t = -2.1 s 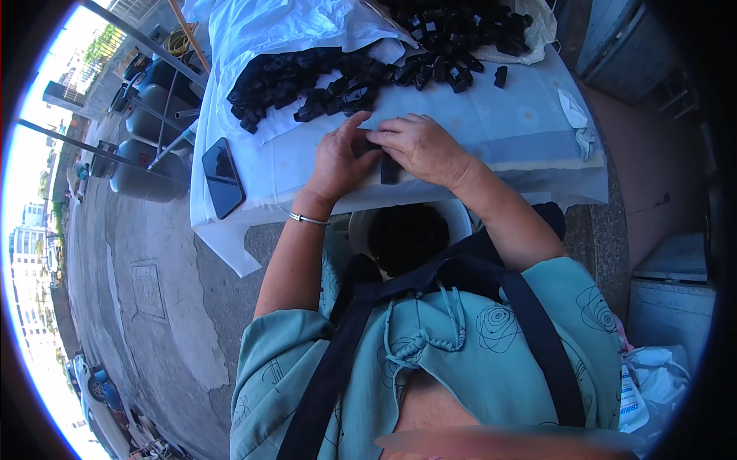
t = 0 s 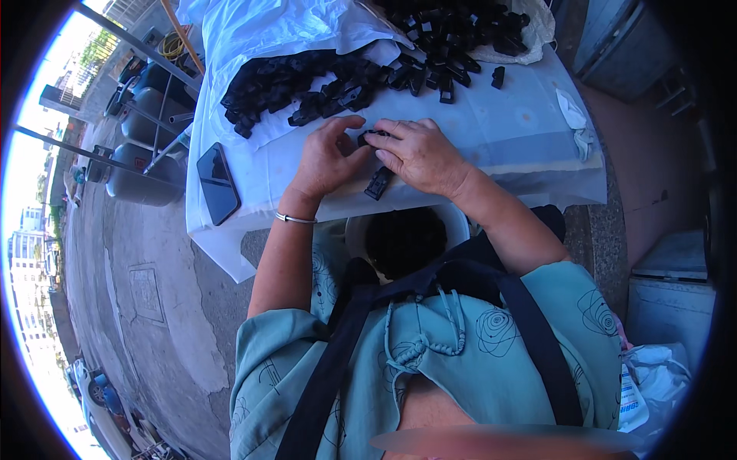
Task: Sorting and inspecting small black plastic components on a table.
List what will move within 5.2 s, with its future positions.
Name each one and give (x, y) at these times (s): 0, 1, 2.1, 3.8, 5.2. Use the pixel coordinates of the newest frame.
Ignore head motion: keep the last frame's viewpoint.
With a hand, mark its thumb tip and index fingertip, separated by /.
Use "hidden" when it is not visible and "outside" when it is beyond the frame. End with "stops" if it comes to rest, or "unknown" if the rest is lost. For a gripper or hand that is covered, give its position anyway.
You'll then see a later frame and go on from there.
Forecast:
small black plastic component: (378, 183) (378, 183) (378, 183) (399, 182) hidden
small black plastic component: hidden (399, 159) (399, 159) (386, 169) hidden
left hand: (366, 150)/(360, 117) (357, 141)/(345, 118) (358, 111)/(348, 97) (356, 103)/(352, 90) (362, 128)/(359, 114)
right hand: (379, 154)/(369, 138) (418, 120)/(414, 109) (393, 127)/(385, 111) (378, 141)/(368, 125) (421, 107)/(417, 88)

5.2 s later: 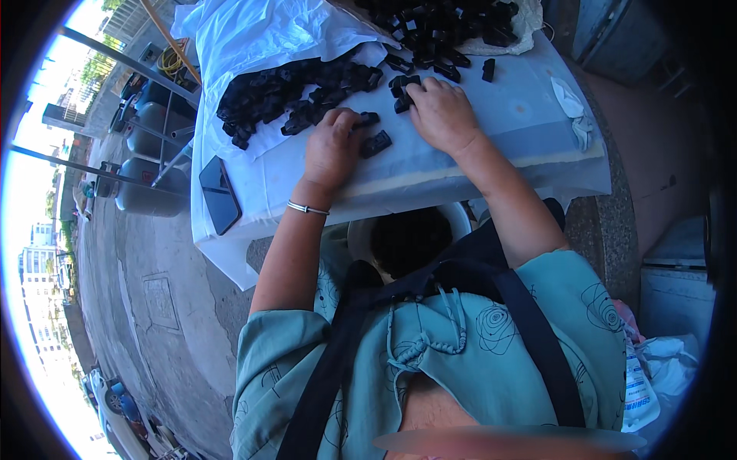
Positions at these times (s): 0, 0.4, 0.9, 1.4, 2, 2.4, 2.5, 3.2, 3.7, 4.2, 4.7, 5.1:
small black plastic component: (375, 144) (384, 142) (383, 179) stops
small black plastic component: (365, 120) (362, 126) (376, 138) (354, 143) (378, 155) (359, 160) (366, 158) (382, 156) stops
small black plastic component: (403, 103) (397, 120) (418, 114) (385, 130) (396, 140) (383, 150) (383, 151) hidden hidden hidden hidden hidden
small black plastic component: (402, 84) (400, 95) (400, 95) (400, 95) (400, 95) (400, 95) (400, 95) (387, 100) (391, 119) (381, 112) (378, 118) (348, 130)
small black plastic component: hidden hidden hidden hidden hidden hidden hidden hidden hidden (393, 124) (397, 120) (420, 99)
small black plastic component: hidden hidden hidden hidden hidden hidden hidden (348, 128) (351, 153) stops
left hand: (358, 132)/(353, 118) (372, 127)/(364, 121) (376, 152)/(386, 142) (368, 150)/(363, 119) (368, 166)/(363, 138) (371, 166)/(364, 131) (368, 166)/(361, 133) (353, 141)/(336, 115) (338, 131)/(335, 133) (378, 121)/(367, 103) (374, 123)/(370, 106) (334, 129)/(329, 116)
right hand: (415, 107)/(409, 87) (407, 116)/(407, 106) (419, 125)/(416, 107) (393, 135)/(378, 116) (407, 150)/(391, 132) (388, 169)/(371, 152) (389, 171)/(374, 153) (398, 98)/(406, 90) (402, 121)/(398, 99) (393, 118)/(386, 102) (383, 124)/(376, 103) (415, 97)/(411, 76)

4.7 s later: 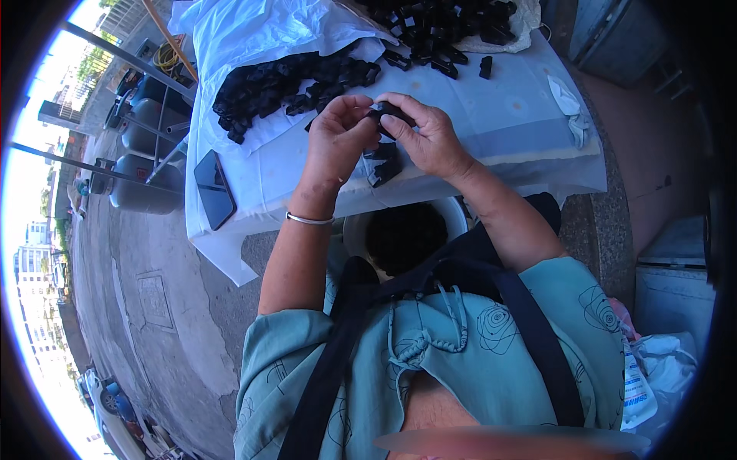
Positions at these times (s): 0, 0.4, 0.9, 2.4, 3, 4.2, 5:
small black plastic component: (378, 113) (347, 124) (396, 111) (368, 141) (356, 141) hidden hidden
small black plastic component: (397, 115) (420, 94) (421, 87) (421, 87) (421, 87) (366, 137) (372, 142)
small black plastic component: hidden hidden hidden (324, 121) (335, 125) (375, 166) (375, 166)
left hand: (373, 118)/(369, 101) (333, 123)/(328, 110) (348, 142)/(347, 118) (341, 139)/(326, 116) (328, 112)/(320, 119) (356, 142)/(346, 109) (346, 124)/(340, 111)
right hand: (383, 119)/(376, 98) (414, 93)/(412, 72) (397, 124)/(392, 102) (388, 153)/(367, 138) (375, 155)/(358, 138) (377, 147)/(368, 133) (411, 121)/(400, 102)

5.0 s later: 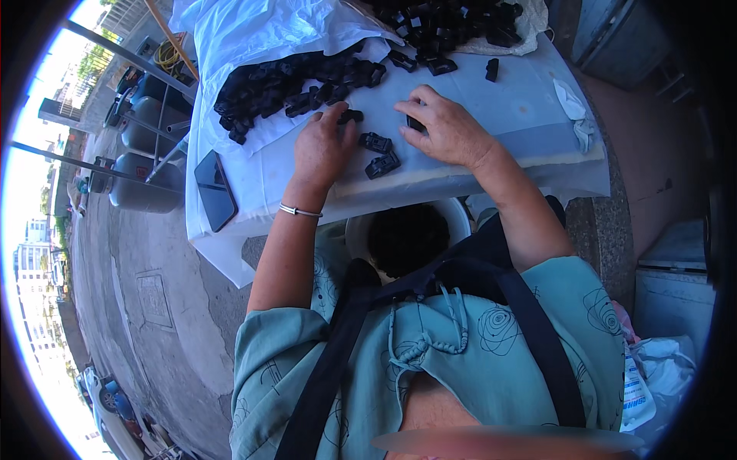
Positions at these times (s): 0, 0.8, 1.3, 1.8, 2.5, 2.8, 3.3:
small black plastic component: (375, 143) (390, 157) (385, 165) stops
small black plastic component: (350, 116) (360, 135) hidden hidden hidden hidden hidden
small black plastic component: (416, 122) (403, 140) (395, 152) stops
small black plastic component: hidden hidden (343, 93) (361, 113) (356, 128) hidden hidden
small black plastic component: hidden hidden (442, 63) (421, 94) (376, 124) (375, 130) (390, 136)
small black plastic component: hidden hidden hidden (392, 90) (392, 90) (392, 90) (392, 112)
small black plastic component: hidden hidden hidden hidden hidden (349, 75) (364, 119)
left hand: (349, 125)/(343, 111) (375, 141)/(362, 94) (347, 103)/(333, 87) (361, 117)/(353, 100) (368, 135)/(365, 110) (352, 87)/(349, 67) (363, 131)/(358, 112)
right hand: (415, 122)/(404, 103) (385, 138)/(366, 128) (427, 76)/(429, 61) (423, 99)/(416, 81) (381, 141)/(374, 123) (379, 133)/(373, 118) (399, 116)/(397, 101)

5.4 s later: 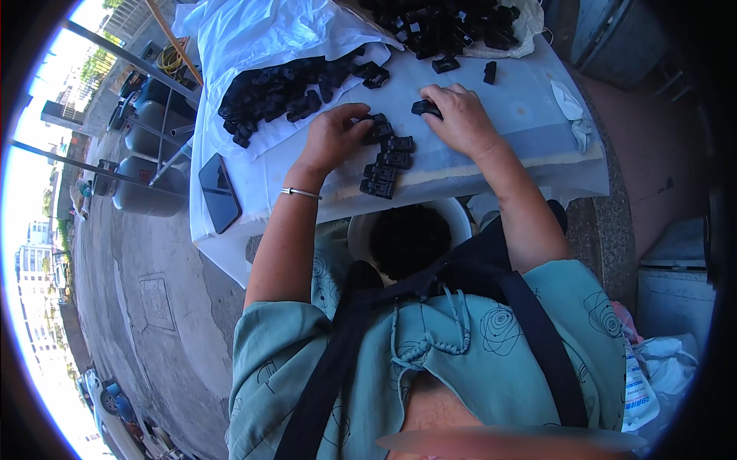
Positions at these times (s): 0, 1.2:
small black plastic component: (426, 108) (374, 124)
left hand: (365, 124)/(366, 111) (347, 104)/(344, 78)
right hand: (422, 113)/(422, 96) (386, 128)/(377, 121)

